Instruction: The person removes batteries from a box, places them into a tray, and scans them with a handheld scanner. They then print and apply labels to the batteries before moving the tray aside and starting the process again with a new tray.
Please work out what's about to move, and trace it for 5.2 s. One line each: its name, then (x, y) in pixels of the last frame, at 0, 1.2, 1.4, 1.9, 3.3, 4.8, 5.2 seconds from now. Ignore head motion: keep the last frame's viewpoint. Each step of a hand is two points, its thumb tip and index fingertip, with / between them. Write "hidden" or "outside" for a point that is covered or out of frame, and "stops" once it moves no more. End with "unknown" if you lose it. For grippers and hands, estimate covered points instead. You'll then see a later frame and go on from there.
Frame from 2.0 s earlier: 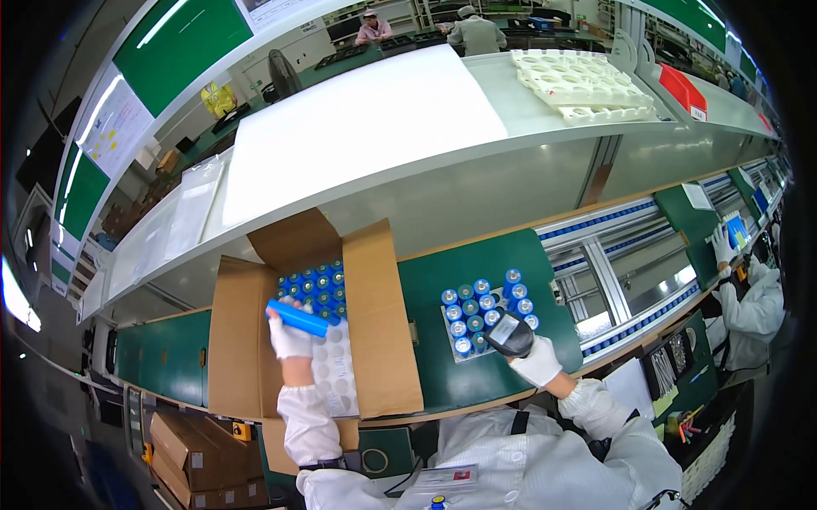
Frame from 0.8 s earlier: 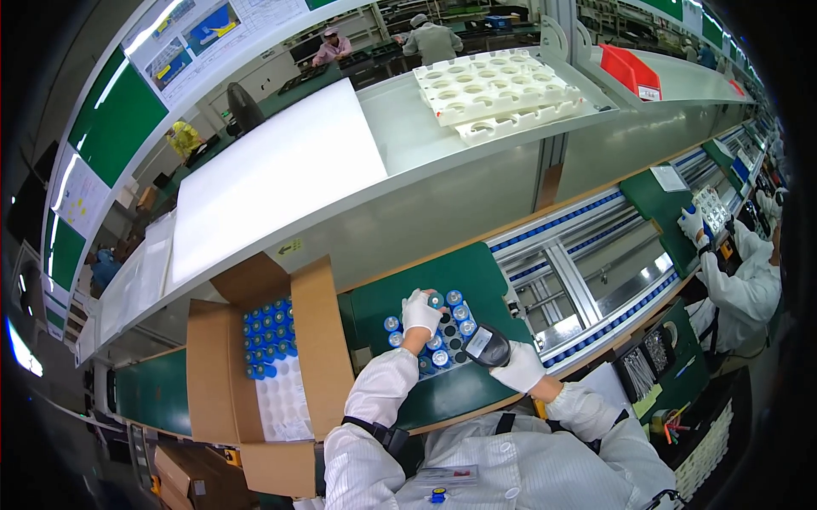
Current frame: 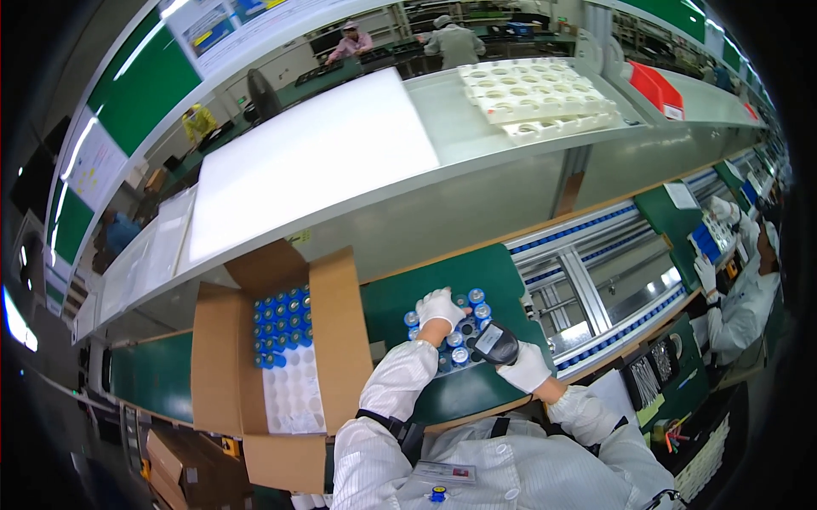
blue cylindrical battery: (269, 362) (268, 342) (323, 325) (410, 316) (465, 309) (471, 316) (471, 316)
black handheld barcode scanner: (497, 344) (455, 351) (425, 368) (458, 375) (514, 347) (491, 338) (479, 346)
left hand: (467, 309)/(449, 291) (246, 335)/(257, 329) (303, 294)/(325, 304) (384, 280)/(409, 295) (474, 317)/(460, 300) (282, 354)/(266, 356) (272, 350)/(262, 352)
right hand: (497, 363)/(500, 350) (454, 373)/(456, 360) (431, 390)/(437, 372) (462, 395)/(463, 377) (508, 365)/(512, 354) (485, 359)/(488, 350) (474, 365)/(477, 353)

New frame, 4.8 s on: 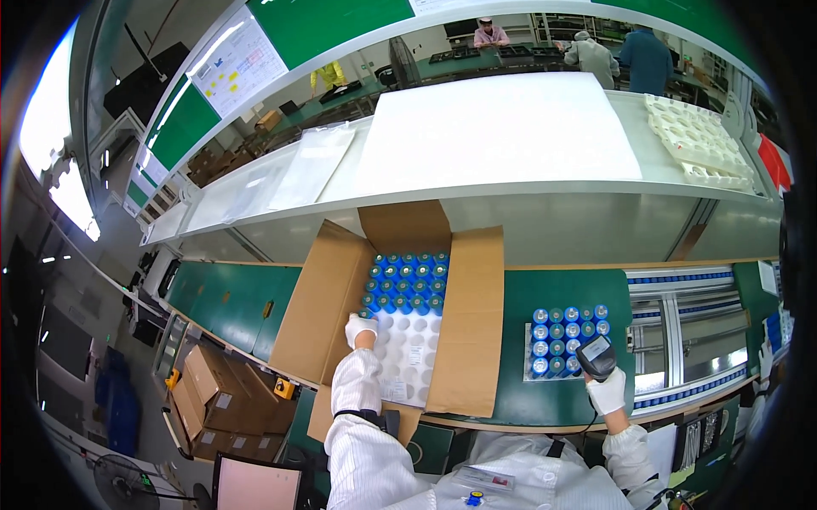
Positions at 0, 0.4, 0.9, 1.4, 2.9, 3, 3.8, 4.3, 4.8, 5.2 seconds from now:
blue cylindrical battery: (364, 315) (358, 310) (431, 314) (538, 318) (580, 346) (579, 347) hidden hidden (587, 347) (587, 347)
blue cylindrical battery: hidden hidden hidden hidden hidden hidden (415, 303) (416, 298) (457, 320) (510, 337)
black handheld barcode scanner: (596, 357) (585, 362) (539, 361) (561, 376) (618, 365) (618, 365) (594, 359) (588, 366) (529, 385) (549, 395)
left hand: (377, 320)/(357, 317) (369, 313)/(356, 312) (404, 284)/(426, 294) (531, 278)/(540, 295) (577, 359)/(567, 344) (577, 359)/(567, 344) (433, 314)/(421, 300) (407, 292)/(395, 288) (434, 298)/(448, 302) (496, 303)/(502, 314)
right hand: (585, 375)/(590, 367) (575, 379)/(581, 368) (536, 385)/(539, 372) (561, 396)/(569, 382) (611, 381)/(614, 372) (610, 381)/(614, 372) (583, 378)/(587, 371) (576, 383)/(581, 374) (527, 402)/(537, 384) (552, 412)/(559, 396)

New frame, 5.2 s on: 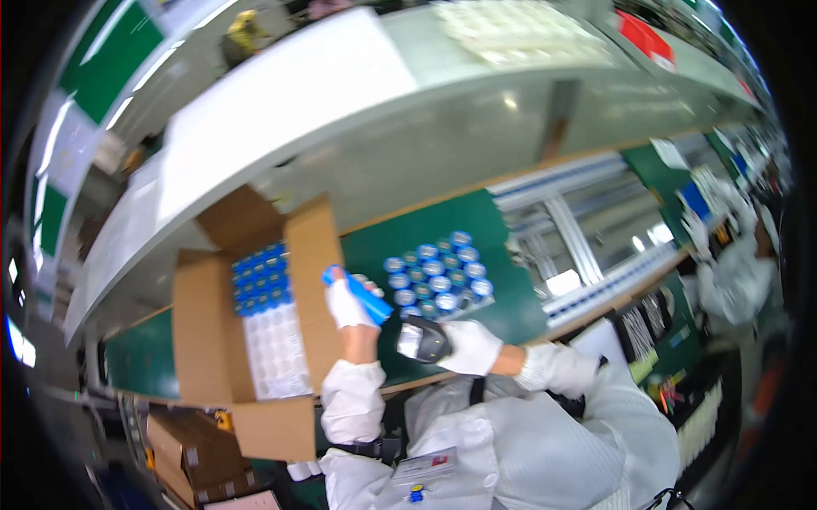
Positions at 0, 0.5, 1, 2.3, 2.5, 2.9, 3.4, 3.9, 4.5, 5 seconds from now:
blue cylindrical battery: (360, 296) (423, 304) (456, 308) (459, 293) stops
black handheld barcode scanner: (424, 340) (466, 283) (518, 264) (496, 264) (496, 263) (506, 258) (474, 241) (418, 257) (402, 255) (415, 277)
left hand: (333, 268)/(346, 276) (414, 292)/(400, 279) (464, 319)/(452, 293) (451, 320)/(440, 302) (420, 350)/(413, 339) (440, 342)/(435, 329) (466, 301)/(457, 291) (412, 308)/(404, 295) (396, 308)/(404, 288) (400, 306)/(406, 291)
right hand: (434, 357)/(437, 338) (470, 306)/(475, 290) (508, 286)/(508, 281) (491, 282)/(502, 271) (490, 282)/(502, 269) (501, 280)/(505, 269) (479, 274)/(477, 257) (428, 280)/(427, 277) (407, 275)/(413, 274) (424, 296)/(424, 298)

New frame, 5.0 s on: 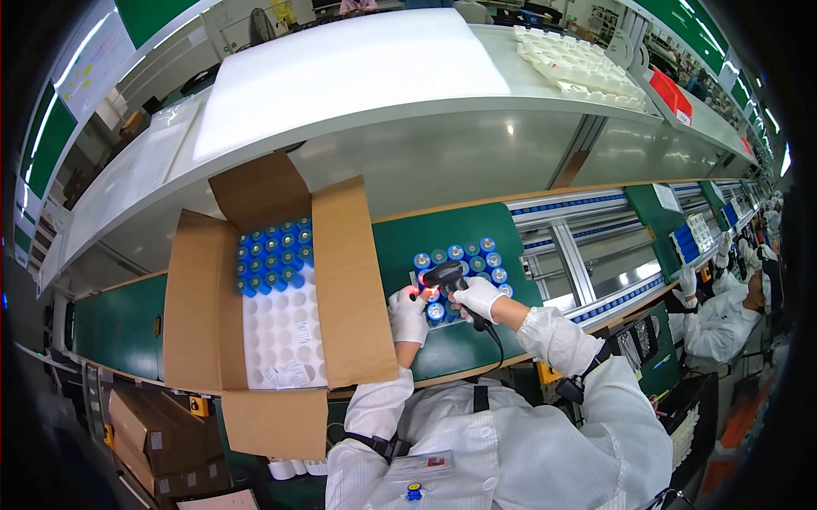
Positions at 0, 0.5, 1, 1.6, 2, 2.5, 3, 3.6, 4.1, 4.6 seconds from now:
black handheld barcode scanner: (446, 277) (447, 289) (444, 285) (459, 310) (481, 247) (479, 255) (485, 269) (495, 305) (506, 234) (515, 258)
left hand: (420, 304)/(429, 290) (422, 287)/(418, 283) (412, 293)/(422, 286) (409, 297)/(429, 282) (453, 296)/(452, 278) (461, 299)/(461, 280) (457, 293)/(459, 280) (450, 294)/(458, 280) (492, 291)/(494, 272) (491, 289)/(493, 275)
right hand: (452, 296)/(451, 299) (456, 310)/(458, 312) (455, 306)/(454, 307) (471, 332)/(470, 333) (480, 270)/(480, 271) (482, 276)/(481, 280) (489, 291)/(489, 294) (502, 325)/(500, 329) (504, 256)/(504, 258) (514, 279)/(514, 283)

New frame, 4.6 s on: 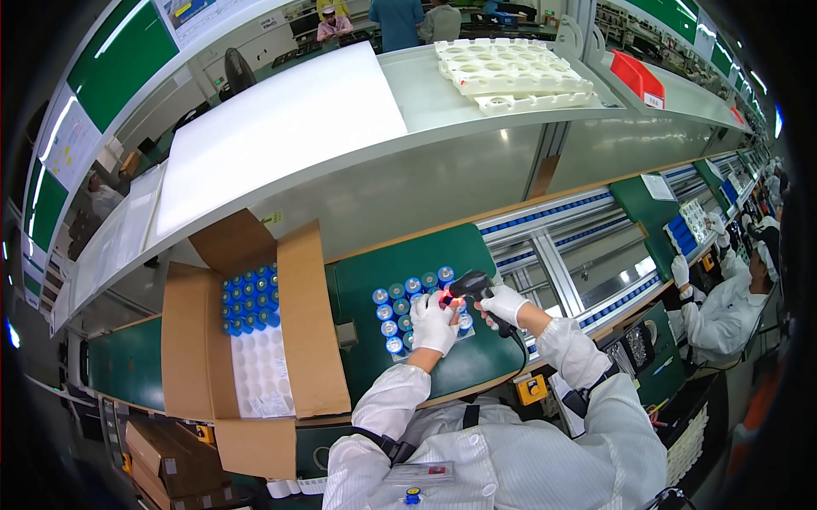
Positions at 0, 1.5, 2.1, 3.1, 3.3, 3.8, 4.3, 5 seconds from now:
black handheld barcode scanner: (471, 286) (373, 429) (315, 427) (313, 439) stops
small white barcode label: hidden hidden hidden (335, 477) (334, 479) (335, 475) (344, 498) (379, 436)
left hand: (455, 316)/(456, 302) (381, 487)/(379, 481) outside (341, 475)/(325, 477) (340, 476)/(329, 476) (337, 472)/(337, 474) (348, 503)/(342, 501) (369, 446)/(375, 437)
right hand: (477, 305)/(477, 309) (400, 432)/(392, 420) (333, 429)/(316, 414) (335, 474)/(329, 471) (332, 475)/(328, 473) (332, 473)/(328, 471) (348, 494)/(343, 496) (385, 443)/(389, 434)

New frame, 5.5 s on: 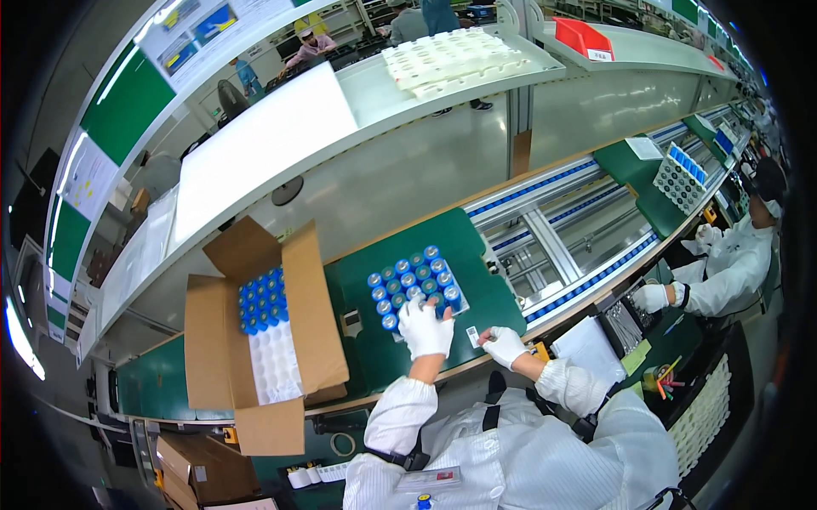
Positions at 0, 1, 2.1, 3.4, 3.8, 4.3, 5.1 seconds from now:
blue cylindrical battery: (444, 279) (433, 278) (400, 322) (402, 324) stops
small white barcode label: (474, 337) (486, 278) (412, 332) (414, 336) stops
left hand: (447, 313)/(433, 300) (429, 287)/(413, 273) (373, 299)/(402, 296) (376, 304)/(400, 304) stops
right hand: (480, 345)/(479, 345) (489, 282)/(491, 284) (414, 333)/(421, 337) (420, 339)/(425, 342) (414, 337)/(428, 343) (411, 333)/(433, 343) (422, 336)/(448, 334)

